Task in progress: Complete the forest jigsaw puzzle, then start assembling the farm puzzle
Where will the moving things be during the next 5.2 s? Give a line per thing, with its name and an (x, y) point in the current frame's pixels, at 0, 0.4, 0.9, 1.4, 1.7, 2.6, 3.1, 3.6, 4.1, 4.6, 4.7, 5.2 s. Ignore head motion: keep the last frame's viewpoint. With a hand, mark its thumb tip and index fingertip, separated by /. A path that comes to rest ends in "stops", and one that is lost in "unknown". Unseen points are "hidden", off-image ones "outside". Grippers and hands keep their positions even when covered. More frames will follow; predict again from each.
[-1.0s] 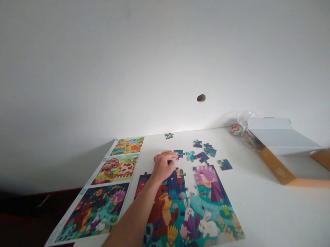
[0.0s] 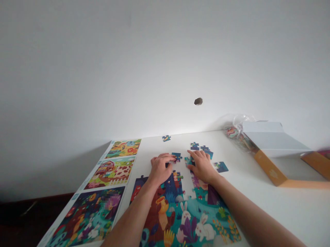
light teal puzzle piece: (189, 161) (194, 157) (187, 170) (189, 188) (190, 192) (188, 189) stops
blue and teal edge puzzle piece: (208, 154) (208, 154) (208, 154) (208, 154) (208, 154) (208, 154) (207, 153) (206, 151) (190, 163) (186, 161) stops
left hand: (169, 164)/(177, 160) (174, 162)/(178, 161) (183, 168)/(186, 162) (180, 169)/(187, 167) (180, 169)/(187, 167) (179, 168)/(186, 164) (177, 162)/(183, 162) (178, 163)/(183, 163) (183, 167)/(185, 154) (181, 165)/(183, 159) (182, 165)/(182, 160) (183, 168)/(183, 163)
right hand: (190, 165)/(188, 151) (195, 154)/(197, 155) (190, 174)/(186, 162) (188, 187)/(186, 182) (186, 190)/(185, 185) (186, 177)/(188, 159) (206, 157)/(208, 148) (209, 147)/(208, 147) (194, 159)/(193, 159) (196, 158)/(194, 158) (195, 158)/(193, 157) (192, 161)/(189, 158)

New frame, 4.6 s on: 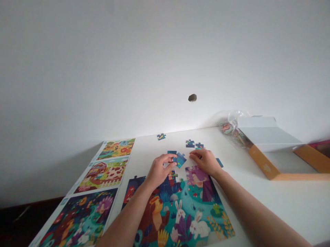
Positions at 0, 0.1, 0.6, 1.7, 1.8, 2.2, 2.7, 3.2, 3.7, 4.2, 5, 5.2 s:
blue and teal edge puzzle piece: (180, 160) (180, 160) (181, 162) (179, 170) (179, 170) (180, 168) (164, 152) (160, 153) stops
blue puzzle piece with orange streak: (172, 152) (172, 152) (172, 152) (172, 152) (172, 152) (172, 152) (172, 152) (172, 152) (174, 156) stops
left hand: (175, 163)/(177, 158) (177, 164)/(177, 158) (177, 166)/(178, 162) (176, 165)/(179, 165) (176, 164)/(179, 164) (176, 165)/(179, 163) (159, 153)/(160, 151) (157, 157)/(158, 152) (169, 162)/(171, 158) (168, 161)/(171, 159) (171, 165)/(175, 164) (171, 165)/(175, 164)
right hand: (191, 156)/(189, 156) (189, 156)/(187, 155) (186, 160)/(184, 156) (184, 168)/(182, 167) (184, 167)/(182, 167) (185, 163)/(183, 162) (200, 156)/(199, 147) (203, 151)/(204, 143) (203, 151)/(203, 143) (203, 151)/(204, 144) (194, 155)/(193, 145) (191, 156)/(191, 148)

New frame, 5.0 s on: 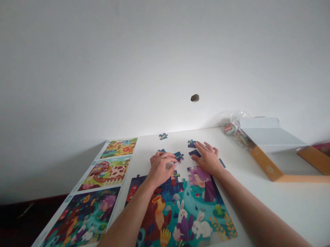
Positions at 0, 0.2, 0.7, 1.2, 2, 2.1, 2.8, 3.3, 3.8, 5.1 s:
dark blue patterned puzzle piece: (192, 143) (194, 147) (196, 146) (193, 151) (189, 155) (186, 157) (182, 157) (182, 164) (181, 170) (172, 151)
left hand: (173, 165)/(177, 163) (173, 165)/(177, 163) (173, 165)/(177, 163) (170, 163)/(175, 161) (175, 162)/(178, 156) (177, 162)/(179, 153) (176, 161)/(177, 161) (177, 162)/(180, 160) (178, 166)/(180, 164) (170, 156)/(170, 153)
right hand: (196, 155)/(195, 145) (193, 156)/(193, 148) (202, 155)/(197, 146) (198, 154)/(195, 150) (193, 157)/(190, 146) (191, 159)/(188, 146) (188, 157)/(187, 157) (187, 160)/(182, 159) (184, 164)/(181, 164) (189, 159)/(187, 153)

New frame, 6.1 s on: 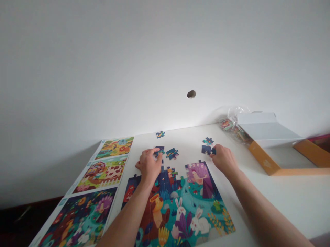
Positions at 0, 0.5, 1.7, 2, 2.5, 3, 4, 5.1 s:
navy, teal and pink puzzle piece: (208, 141) (208, 141) (197, 145) (197, 145) (182, 155) (181, 170) stops
left hand: (160, 154)/(160, 150) (168, 158)/(169, 153) (166, 158)/(169, 154) (167, 158)/(170, 154) (176, 160)/(177, 160) (175, 160)/(179, 161) (176, 163)/(179, 162) (176, 164)/(180, 162)
right hand: (213, 154)/(214, 151) (211, 144)/(215, 137) (198, 149)/(198, 142) (199, 149)/(199, 140) (185, 154)/(189, 164) (185, 158)/(183, 154) (183, 173)/(185, 166) (181, 182)/(183, 167)

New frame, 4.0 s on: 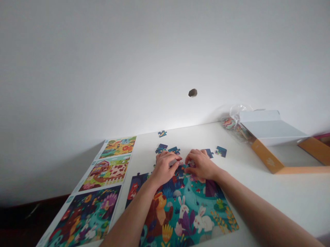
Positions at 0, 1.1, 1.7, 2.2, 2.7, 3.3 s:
navy, teal and pink puzzle piece: (185, 169) (185, 169) (182, 158) (182, 161) (184, 164) (184, 160)
right hand: (186, 171)/(187, 164) (184, 180)/(185, 165) (186, 158)/(186, 158) (186, 157)/(184, 160) (187, 156)/(183, 156) (185, 157)/(186, 155)

